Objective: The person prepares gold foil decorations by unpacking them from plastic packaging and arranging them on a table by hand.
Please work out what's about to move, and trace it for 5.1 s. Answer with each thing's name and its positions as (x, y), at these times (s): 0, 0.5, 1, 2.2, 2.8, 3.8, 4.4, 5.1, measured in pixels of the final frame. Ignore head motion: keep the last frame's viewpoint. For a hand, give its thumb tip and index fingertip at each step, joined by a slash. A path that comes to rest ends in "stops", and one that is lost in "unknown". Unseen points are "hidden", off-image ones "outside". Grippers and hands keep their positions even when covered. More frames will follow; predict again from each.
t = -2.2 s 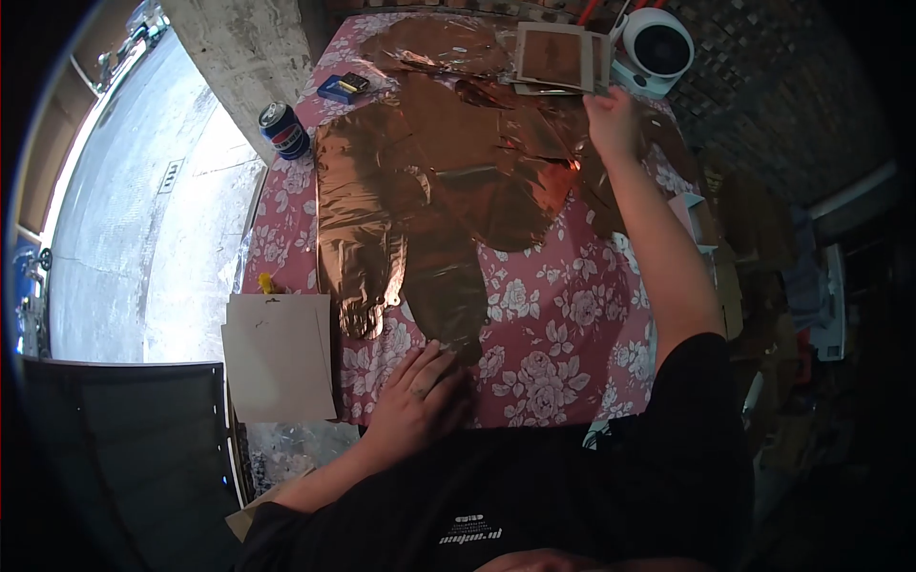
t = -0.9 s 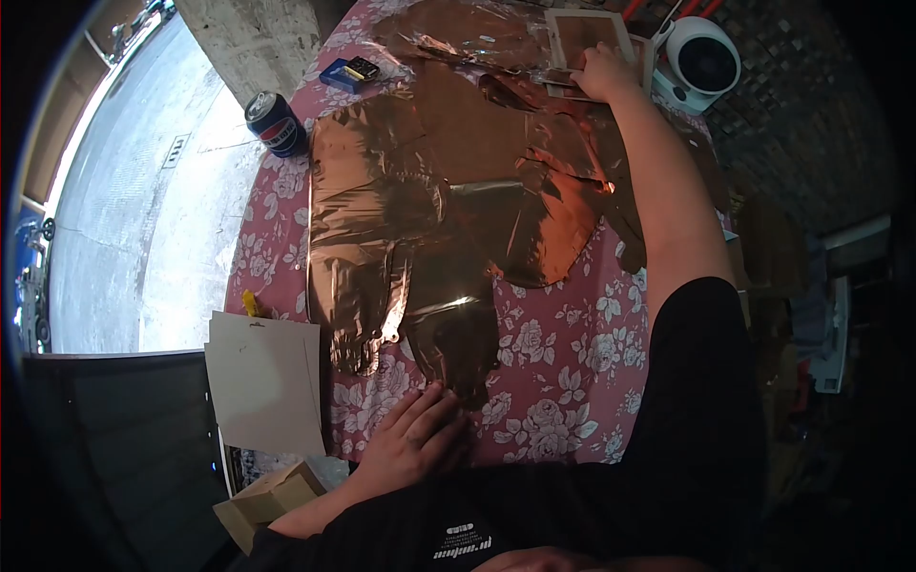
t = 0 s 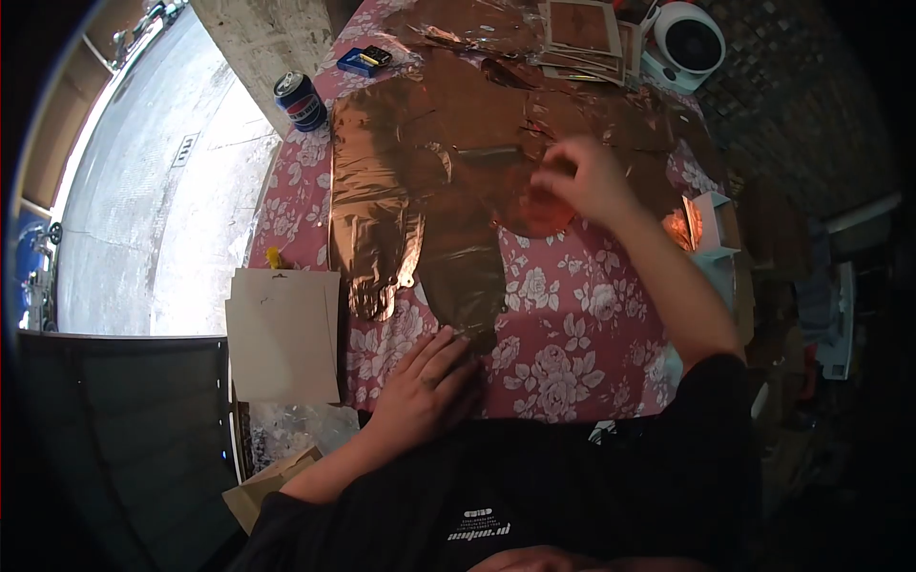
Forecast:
gold foil letter A balloon: (490, 140) (490, 140) (492, 137) (642, 88) (542, 280) (513, 307) stops
gold foil letter balloon: (615, 126) (615, 126) (615, 126) (615, 126) (615, 126) (615, 126) (615, 126) (632, 168)
left hand: (473, 392)/(476, 363) (466, 397)/(472, 377) (476, 274)/(483, 242) unknown
right hand: (539, 180)/(552, 160) (546, 225)/(546, 210) (536, 222)/(539, 213) (559, 234)/(612, 170) (624, 378)/(625, 367) (623, 368)/(644, 347) (663, 314)/(671, 303) (678, 202)/(679, 201)

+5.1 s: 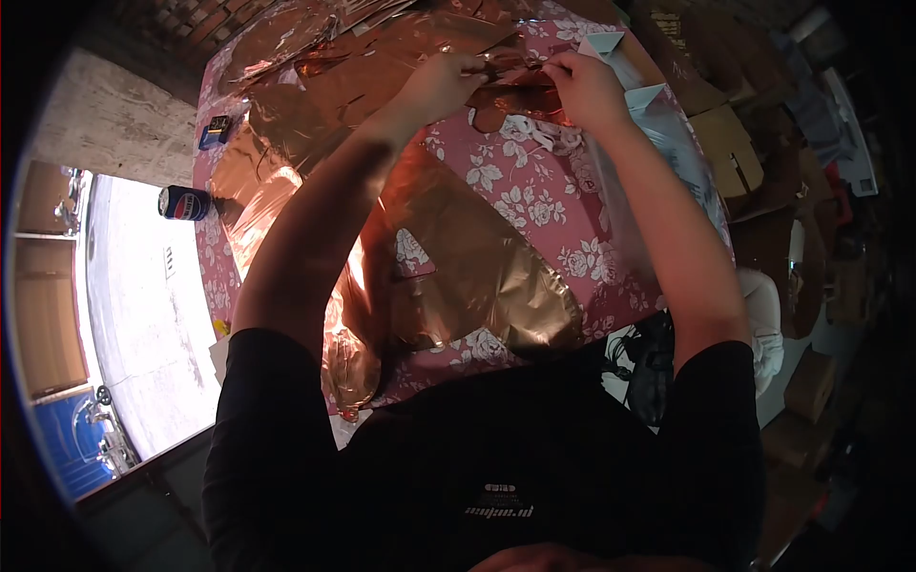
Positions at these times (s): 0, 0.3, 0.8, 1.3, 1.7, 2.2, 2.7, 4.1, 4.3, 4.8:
gold foil letter balloon: (501, 60) (509, 62) (506, 57) (500, 34) (446, 60) (424, 412) (375, 427) (424, 316) (436, 296) (392, 277)
left hand: (489, 73)/(485, 66) (489, 79)/(480, 70) (482, 71)/(474, 65) (470, 55)/(459, 36) (379, 84)/(373, 39) (463, 282)/(464, 258) (335, 159)/(323, 135) (366, 212)/(368, 195) (368, 212)/(372, 194) (324, 206)/(321, 185)
right hand: (544, 68)/(550, 66) (549, 80)/(553, 65) (543, 83)/(544, 75) (557, 37)/(551, 21) outside outside (732, 278)/(812, 117) (522, 411)/(517, 398) (502, 379)/(502, 360) (501, 339)/(498, 320)

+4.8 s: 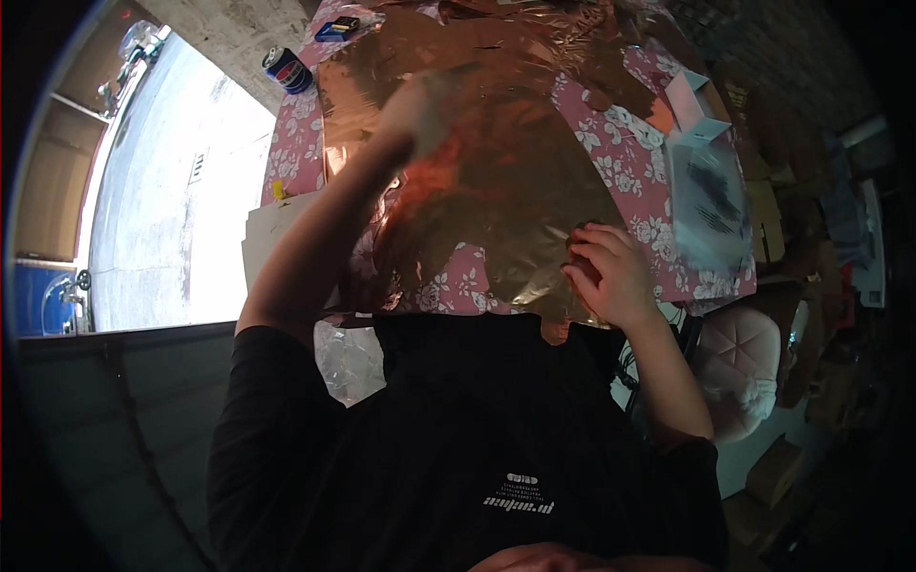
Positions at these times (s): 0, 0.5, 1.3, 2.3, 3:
curved gold foil letter balloon: (358, 107) (358, 107) (359, 132) (350, 137) (343, 136)
left hand: (454, 106)/(456, 90) (349, 160)/(363, 135) (353, 133)/(350, 139) (334, 135)/(328, 135) (340, 123)/(341, 126)
right hand: (573, 271)/(578, 250) (575, 268)/(576, 244) (384, 140)/(386, 108) (368, 125)/(374, 116) (353, 138)/(350, 104)

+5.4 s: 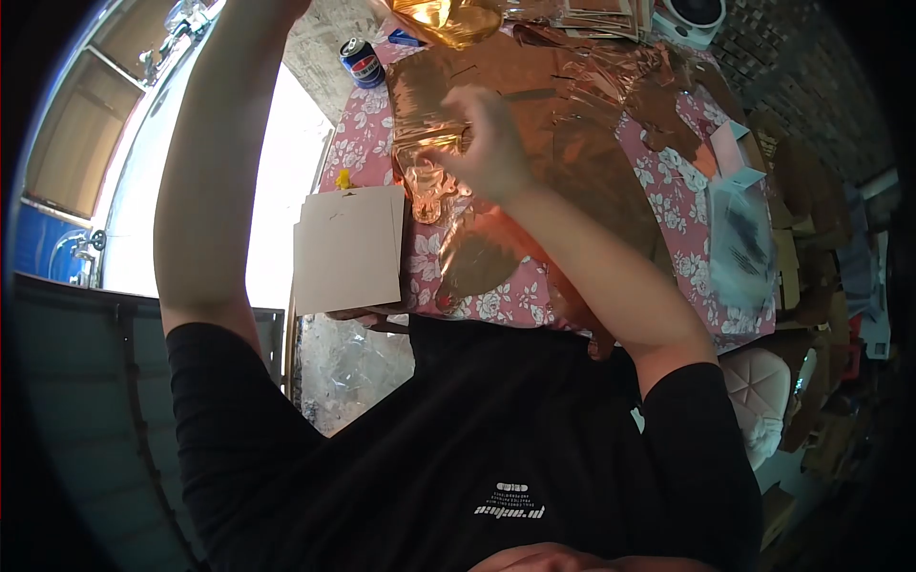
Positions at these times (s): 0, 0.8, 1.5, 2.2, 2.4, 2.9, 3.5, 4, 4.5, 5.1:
curved gold foil letter balloon: (444, 14) (552, 150) (605, 239) (600, 240) (600, 240) (604, 242) stops
left hand: outside outside (579, 128)/(562, 126) (576, 138)/(559, 130) (576, 141)/(561, 131) (579, 143)/(562, 128) (583, 122)/(560, 89) (598, 202)/(606, 156) (597, 205)/(600, 158) unknown
right hand: (421, 151)/(456, 83) (578, 302)/(595, 297) (632, 334)/(638, 342) (631, 331)/(638, 329) (632, 332)/(639, 332) (637, 332)/(646, 334) (650, 336)/(685, 315) (665, 317)/(691, 303) (656, 299)/(682, 290) (659, 293)/(675, 271)

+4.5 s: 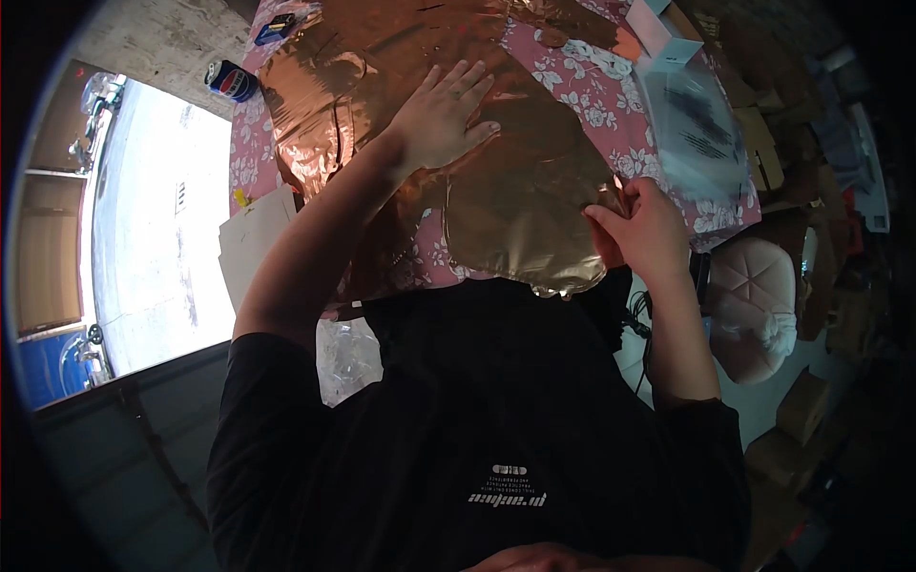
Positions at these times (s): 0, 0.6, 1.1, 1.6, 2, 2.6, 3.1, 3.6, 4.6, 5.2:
curved gold foil letter balloon: (512, 169) (514, 172) (502, 171) (486, 173) (482, 175) (479, 180) (478, 180) (498, 179) (508, 178) (497, 180)
right hand: (597, 213)/(629, 195) (598, 206)/(613, 175) (571, 207)/(571, 170) (524, 210)/(521, 173) (505, 213)/(531, 152) (509, 302)/(508, 237) (487, 267)/(474, 224) (603, 234)/(614, 210) (596, 224)/(612, 217) (530, 250)/(527, 227)

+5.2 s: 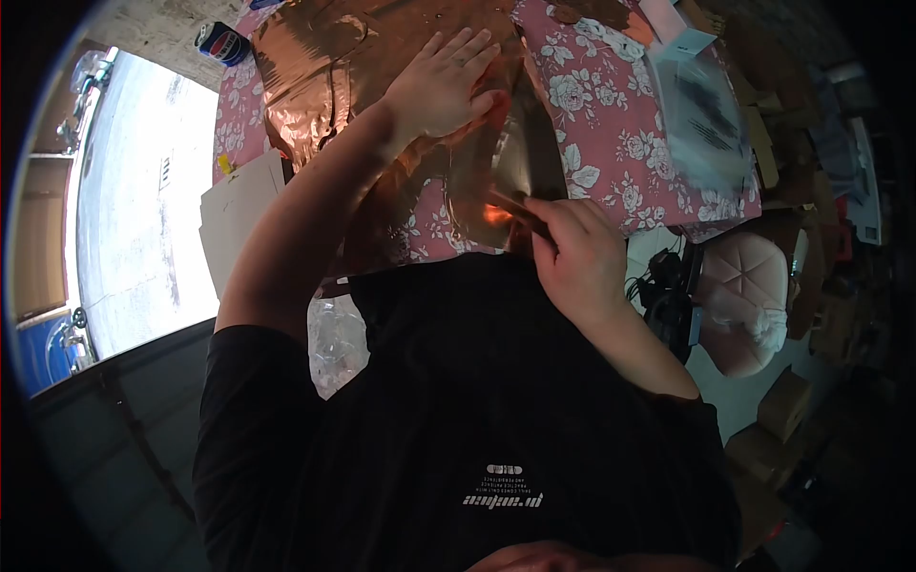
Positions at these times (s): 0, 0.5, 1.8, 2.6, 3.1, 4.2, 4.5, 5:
left hand: (492, 93)/(493, 42) (498, 95)/(492, 42) (485, 92)/(492, 42) (486, 91)/(494, 41) (479, 78)/(489, 37) (505, 84)/(529, 56) (515, 85)/(534, 52) (515, 103)/(531, 67)
right hand: (539, 225)/(537, 200) (515, 252)/(561, 156) (519, 114)/(508, 66) (510, 126)/(518, 81) (504, 133)/(516, 82) (523, 172)/(526, 123) unknown

